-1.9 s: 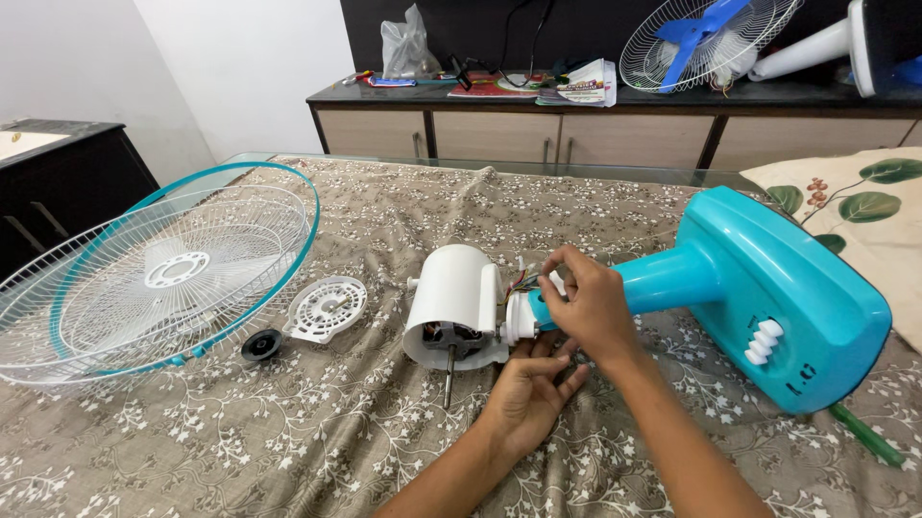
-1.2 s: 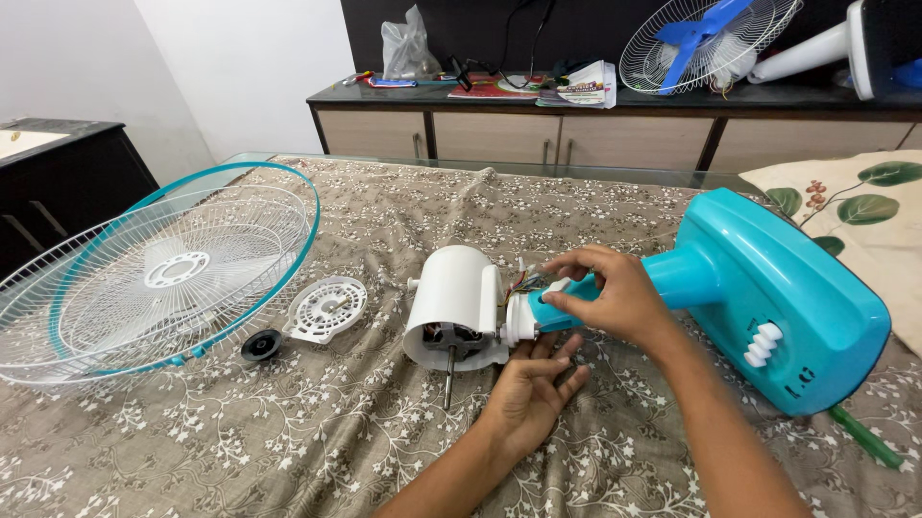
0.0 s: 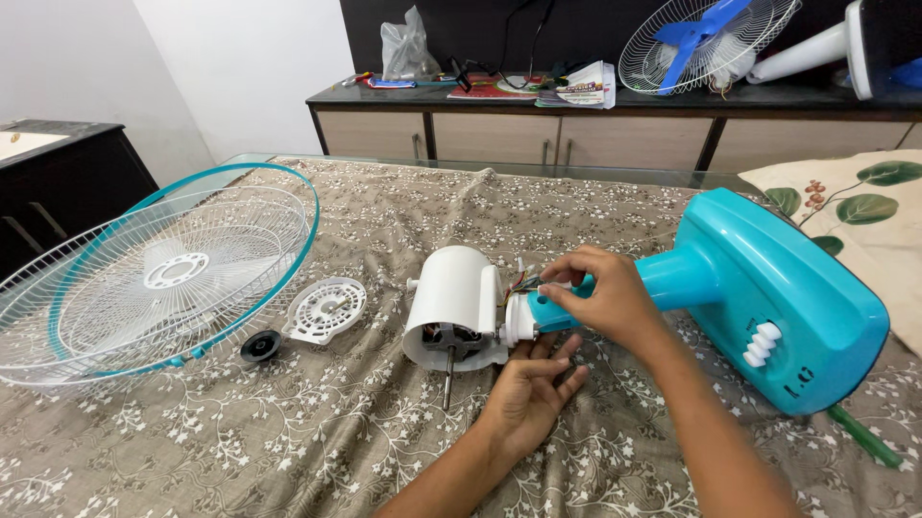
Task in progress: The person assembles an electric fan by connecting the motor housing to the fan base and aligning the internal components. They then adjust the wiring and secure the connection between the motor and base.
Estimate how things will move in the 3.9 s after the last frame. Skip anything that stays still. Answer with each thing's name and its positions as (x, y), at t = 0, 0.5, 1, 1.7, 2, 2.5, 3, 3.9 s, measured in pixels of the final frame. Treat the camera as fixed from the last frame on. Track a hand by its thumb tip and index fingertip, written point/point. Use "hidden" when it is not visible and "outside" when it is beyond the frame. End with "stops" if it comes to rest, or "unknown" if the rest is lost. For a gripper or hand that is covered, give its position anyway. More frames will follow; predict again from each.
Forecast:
left hand: (563, 365)/(550, 317) (564, 364)/(552, 318) (563, 363)/(551, 315) (562, 361)/(552, 316) (561, 363)/(551, 315) (559, 363)/(550, 316) (558, 357)/(553, 319) (512, 317)/(552, 312)
right hand: (545, 293)/(545, 275) (552, 277)/(544, 268) (552, 290)/(560, 277) (566, 302)/(529, 273) (556, 298)/(549, 277) (548, 290)/(538, 267) (554, 301)/(545, 278) (544, 290)/(544, 267)

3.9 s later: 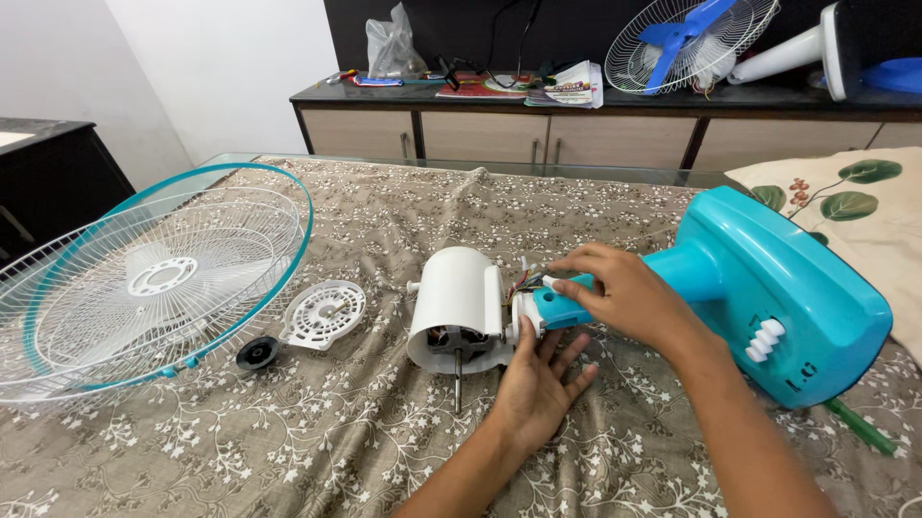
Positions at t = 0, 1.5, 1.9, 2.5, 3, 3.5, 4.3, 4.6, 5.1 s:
teal fan base: (749, 286) (757, 302) (764, 298) (739, 279) (724, 273) (716, 270) (716, 272) stops
left hand: (521, 319)/(560, 313) (530, 322)/(570, 316) (531, 322)/(553, 315) (512, 310)/(530, 304) stops
right hand: (555, 292)/(554, 268) (591, 344)/(570, 277) (585, 339)/(565, 276) (564, 325)/(545, 256) (564, 318)/(538, 252) (566, 322)/(533, 254) (553, 320)/(533, 246) (549, 314)/(508, 286) (525, 305)/(539, 285)

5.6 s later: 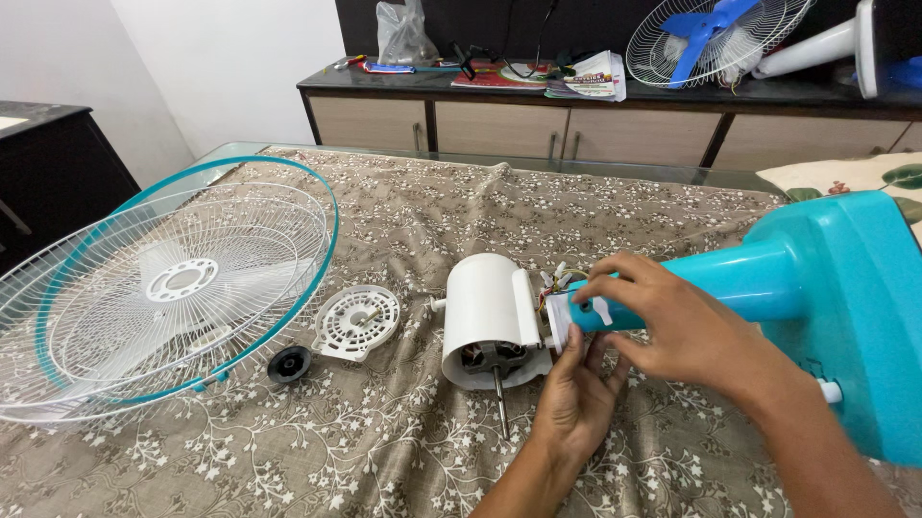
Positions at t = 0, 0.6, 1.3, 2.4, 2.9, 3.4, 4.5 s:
right hand: (599, 343)/(575, 294) (589, 340)/(587, 296) (581, 312)/(608, 300) (585, 333)/(585, 295) (596, 320)/(617, 308) (606, 349)/(583, 293) (601, 336)/(596, 288)

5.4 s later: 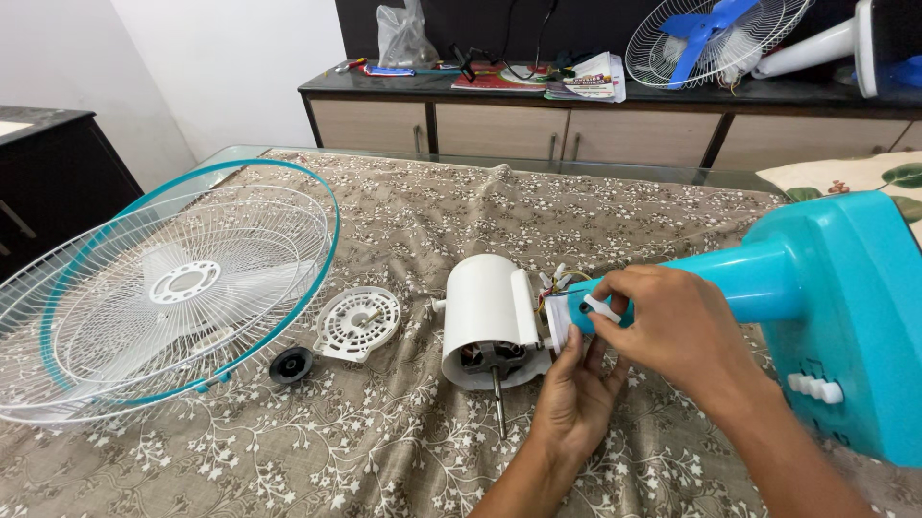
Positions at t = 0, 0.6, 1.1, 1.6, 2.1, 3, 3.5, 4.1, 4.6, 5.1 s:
right hand: (588, 320)/(598, 295) (586, 312)/(591, 294) (630, 340)/(631, 310) (619, 345)/(619, 297) (622, 341)/(622, 298) (580, 321)/(622, 310) (607, 338)/(583, 291) (590, 321)/(597, 297) (591, 323)/(597, 298) (685, 337)/(656, 261)

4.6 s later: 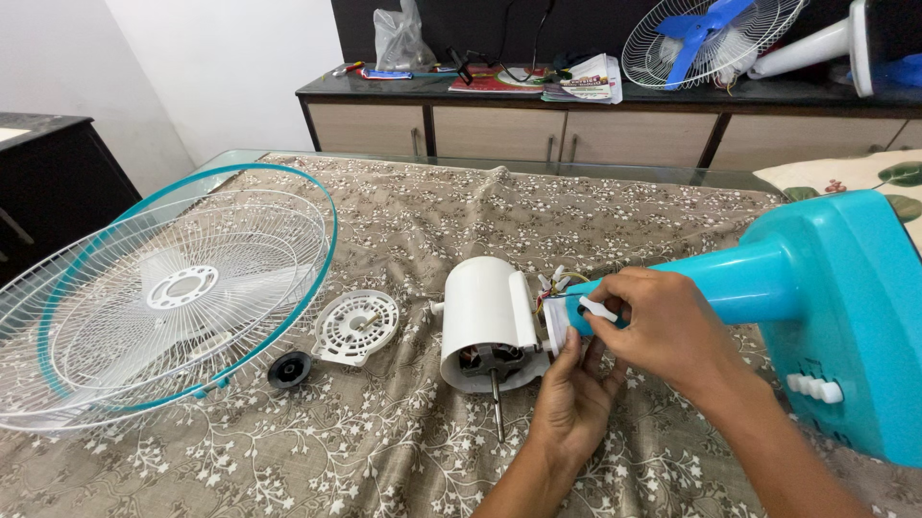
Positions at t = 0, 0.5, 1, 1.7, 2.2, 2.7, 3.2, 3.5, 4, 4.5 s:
teal fan base: (804, 294) (802, 291) (817, 291) (807, 298) (834, 308) stops
white motor housing: (487, 322) (489, 323) (487, 320) (483, 321) (507, 331) stops
small metal screw: (370, 321) (370, 321) (370, 321) (370, 321) (370, 321) (419, 319) (487, 317) (542, 316) (630, 360) (623, 365)
left hand: (571, 330)/(583, 320) (573, 330)/(581, 321) (581, 332)/(588, 329) (596, 359)/(617, 354) (611, 331)/(593, 346) (385, 329)/(369, 320) (387, 303)/(385, 299) (533, 320)/(532, 313) (619, 358)/(636, 365) (609, 364)/(626, 375)
right hand: (589, 324)/(595, 299) (682, 337)/(653, 261) (681, 338)/(640, 260) (683, 341)/(646, 270) (632, 313)/(612, 278) (654, 325)/(640, 296) (662, 317)/(655, 289) (635, 348)/(600, 292) (656, 370)/(645, 360) (642, 367)/(641, 361)

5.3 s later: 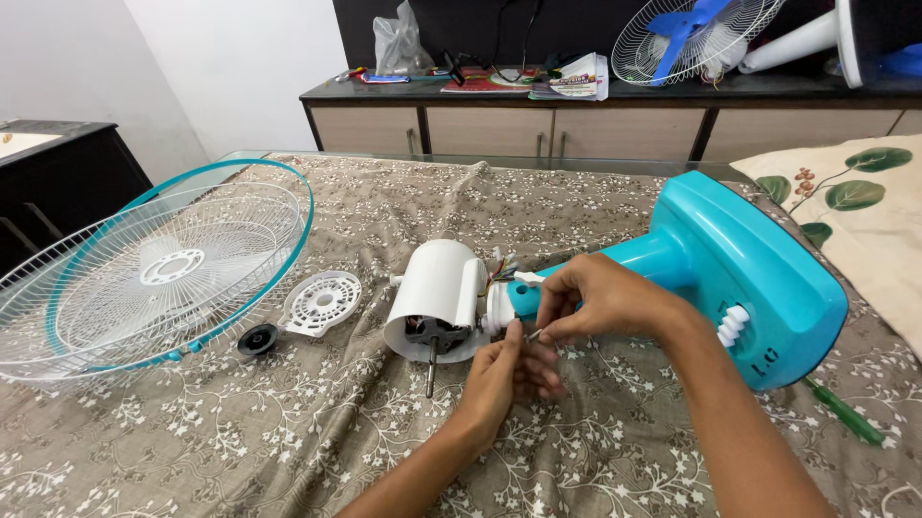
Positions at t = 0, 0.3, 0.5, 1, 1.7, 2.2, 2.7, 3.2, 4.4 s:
small metal screw: (533, 335) (534, 331) (536, 329) (535, 329) (538, 325) (535, 327) (528, 329) (537, 313) (527, 322)
left hand: (517, 325)/(550, 355) (538, 345)/(528, 326) (527, 333)/(533, 335) (538, 343)/(527, 326) (525, 334)/(530, 332) (523, 333)/(534, 325) (523, 330)/(534, 328) (528, 311)/(538, 312) (522, 322)/(531, 324)
right hand: (545, 341)/(549, 331) (546, 338)/(552, 328) (547, 335)/(552, 327) (550, 333)/(554, 324) (551, 332)/(556, 323) (547, 333)/(550, 325) (553, 274)/(549, 260) (547, 298)/(545, 286) (541, 281)/(527, 259)

